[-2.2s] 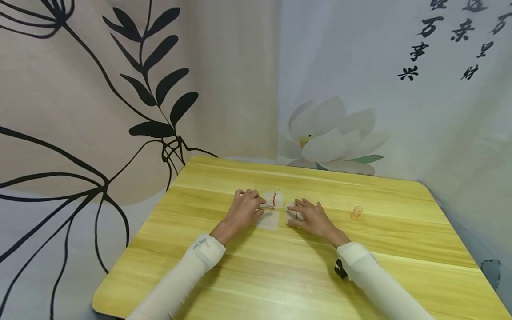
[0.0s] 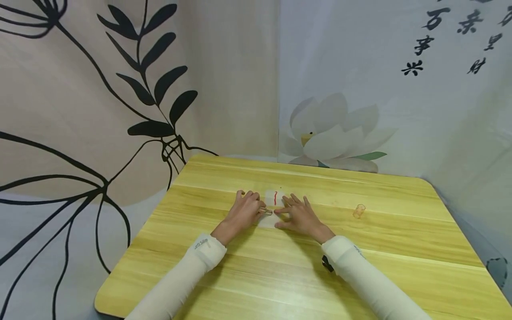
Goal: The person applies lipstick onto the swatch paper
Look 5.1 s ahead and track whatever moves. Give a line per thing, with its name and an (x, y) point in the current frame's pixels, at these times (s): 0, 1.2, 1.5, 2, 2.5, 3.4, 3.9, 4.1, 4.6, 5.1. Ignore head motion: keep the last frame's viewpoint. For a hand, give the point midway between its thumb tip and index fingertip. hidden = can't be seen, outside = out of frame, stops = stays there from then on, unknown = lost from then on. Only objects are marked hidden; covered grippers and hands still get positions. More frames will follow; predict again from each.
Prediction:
gold lipstick tube: (266, 212) (265, 215) (265, 216) (266, 219) (266, 221) (264, 224) (265, 211) (263, 204) (277, 198) (286, 200)
left hand: (259, 212) (259, 216) (259, 217) (260, 220) (259, 222) (257, 225) (256, 212) (257, 206) (273, 199) (283, 203)

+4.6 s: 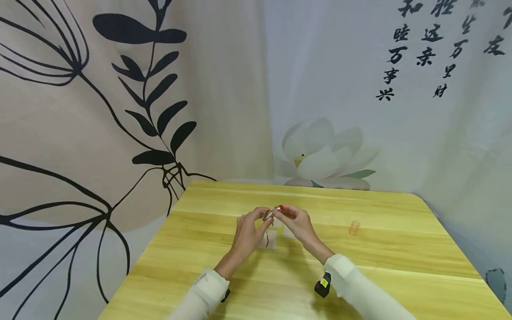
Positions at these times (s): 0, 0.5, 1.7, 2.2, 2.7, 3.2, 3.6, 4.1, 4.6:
gold lipstick tube: (270, 214) (279, 216) (280, 219) (280, 219) (282, 220) (282, 224) (282, 225) (280, 227) (278, 227)
left hand: (267, 215) (277, 219) (279, 221) (278, 223) (278, 225) (280, 227) (278, 230) stops
right hand: (270, 211) (279, 213) (279, 213) (278, 213) (282, 210) (283, 212) (307, 209) (349, 218) (342, 221)

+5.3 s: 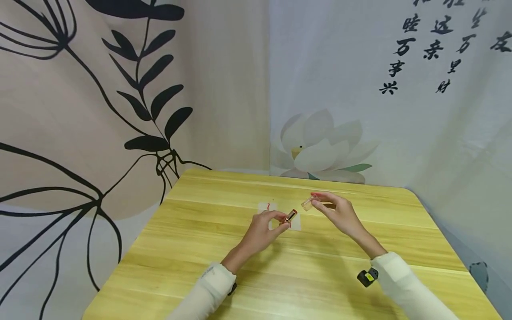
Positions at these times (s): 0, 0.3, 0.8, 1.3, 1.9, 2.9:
gold lipstick tube: (290, 216) (290, 216) (292, 216) (291, 216) (289, 217) (257, 200)
clear orange lipstick cap: (307, 204) (301, 207) (299, 211) (298, 213) (294, 213) (261, 197)
left hand: (285, 222) (286, 222) (288, 220) (288, 221) (288, 220) (258, 204)
right hand: (307, 198) (301, 201) (296, 208) (294, 211) (287, 211) (294, 216)

